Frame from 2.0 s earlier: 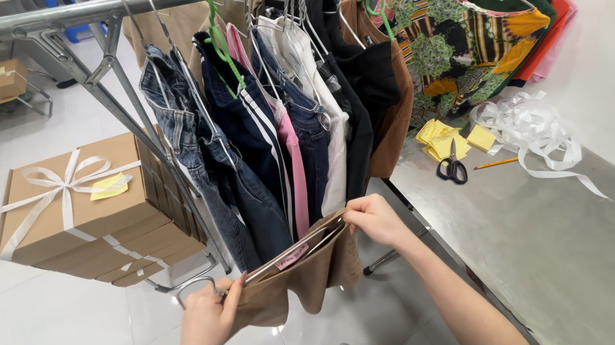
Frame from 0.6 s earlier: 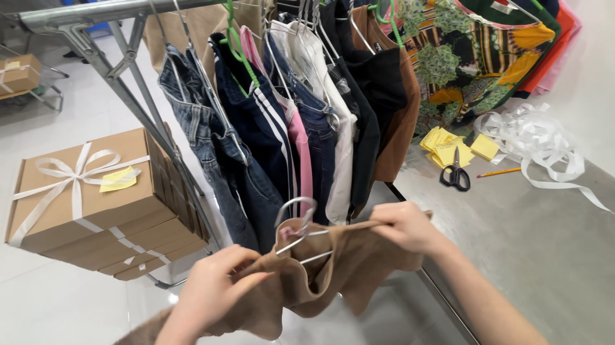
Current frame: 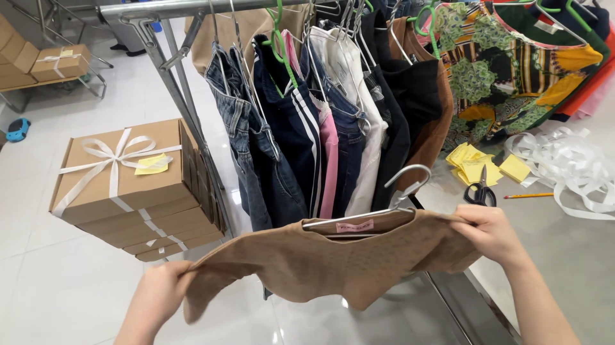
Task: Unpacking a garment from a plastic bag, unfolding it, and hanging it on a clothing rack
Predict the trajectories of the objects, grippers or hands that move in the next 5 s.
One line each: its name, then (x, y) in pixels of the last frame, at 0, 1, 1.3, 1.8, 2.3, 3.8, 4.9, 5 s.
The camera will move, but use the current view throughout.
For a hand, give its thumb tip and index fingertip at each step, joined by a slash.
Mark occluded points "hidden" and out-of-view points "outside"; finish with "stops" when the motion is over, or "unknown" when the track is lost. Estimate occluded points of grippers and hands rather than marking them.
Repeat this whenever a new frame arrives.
tan long-sleeved top: (341, 264) (344, 277) (348, 277) (360, 270) (448, 331) (393, 208) (407, 197) (404, 203)
silver metal hanger: (389, 211) (337, 223) (332, 229) (368, 234) (491, 280) (385, 199) (395, 182) (395, 175)
rust-brown shirt on green hanger: (432, 120) (432, 120) (432, 120) (432, 120) (432, 120) (443, 118) (487, 76) (487, 76)
black top on metal hanger: (411, 91) (411, 91) (411, 91) (411, 91) (411, 91) (411, 91) (437, 89) (432, 92)
left hand: (196, 271)/(203, 269) (248, 251)/(237, 264) (241, 257)/(230, 270) (276, 245)/(257, 253) (348, 228)/(343, 220) (389, 228)/(385, 247) (399, 210)/(393, 229) (395, 208)/(390, 227)
right hand: (450, 219)/(456, 229) (468, 254)/(472, 262) (481, 250)/(482, 265) (428, 254)/(442, 263) outside (432, 81)/(446, 77) (411, 51)/(419, 59) (395, 61)/(412, 72)

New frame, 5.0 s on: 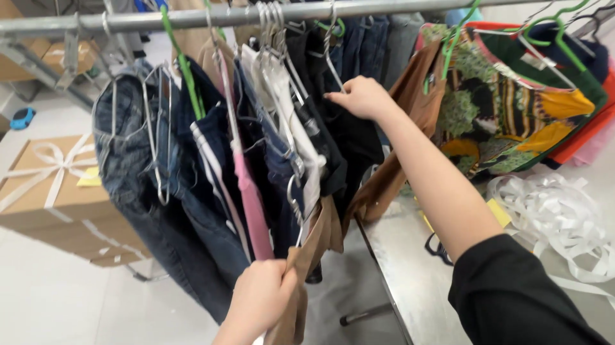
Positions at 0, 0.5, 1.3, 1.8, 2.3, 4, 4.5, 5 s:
tan long-sleeved top: (306, 264) (289, 295) (300, 264) (310, 249) (324, 255) (314, 268) (271, 280) (236, 289)
silver metal hanger: (302, 228) (297, 223) (303, 214) (311, 212) (325, 221) (288, 266) (247, 282) (211, 295)
black top on metal hanger: (357, 134) (384, 125) (434, 102) stops
white trousers on metal hanger: (300, 144) (300, 144) (300, 144) (307, 132) (353, 132) (384, 93) stops
black trousers on metal hanger: (330, 158) (330, 158) (338, 156) (342, 160) (397, 169) (416, 188) stops
dark blue jeans on metal hanger: (279, 177) (279, 177) (279, 177) (279, 177) (279, 177) (361, 157) (357, 158) (353, 159)
left hand: (292, 269)/(282, 292) (286, 266)/(275, 286) (297, 258)/(287, 279) (302, 253)/(290, 274) (309, 265)/(297, 283) (264, 321)/(249, 334) unknown
right hand: (327, 93)/(349, 105) (401, 80)/(411, 82) (290, 97)/(312, 106) (284, 96)/(305, 96) (361, 83)/(384, 90) (391, 101)/(395, 120) (391, 100)/(396, 118) (390, 99)/(403, 125)

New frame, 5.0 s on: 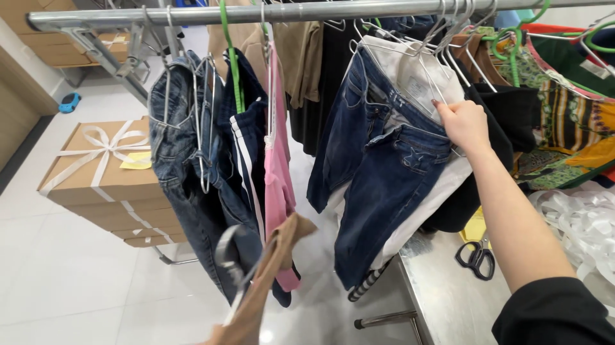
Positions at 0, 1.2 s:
tan long-sleeved top: (264, 283) (357, 166)
silver metal hanger: (240, 286) (349, 51)
dark blue jeans on metal hanger: (389, 163) (405, 148)
left hand: (273, 288)/(265, 286) (353, 78)/(352, 76)
right hand: (437, 103)/(449, 131) (420, 118)/(433, 136)

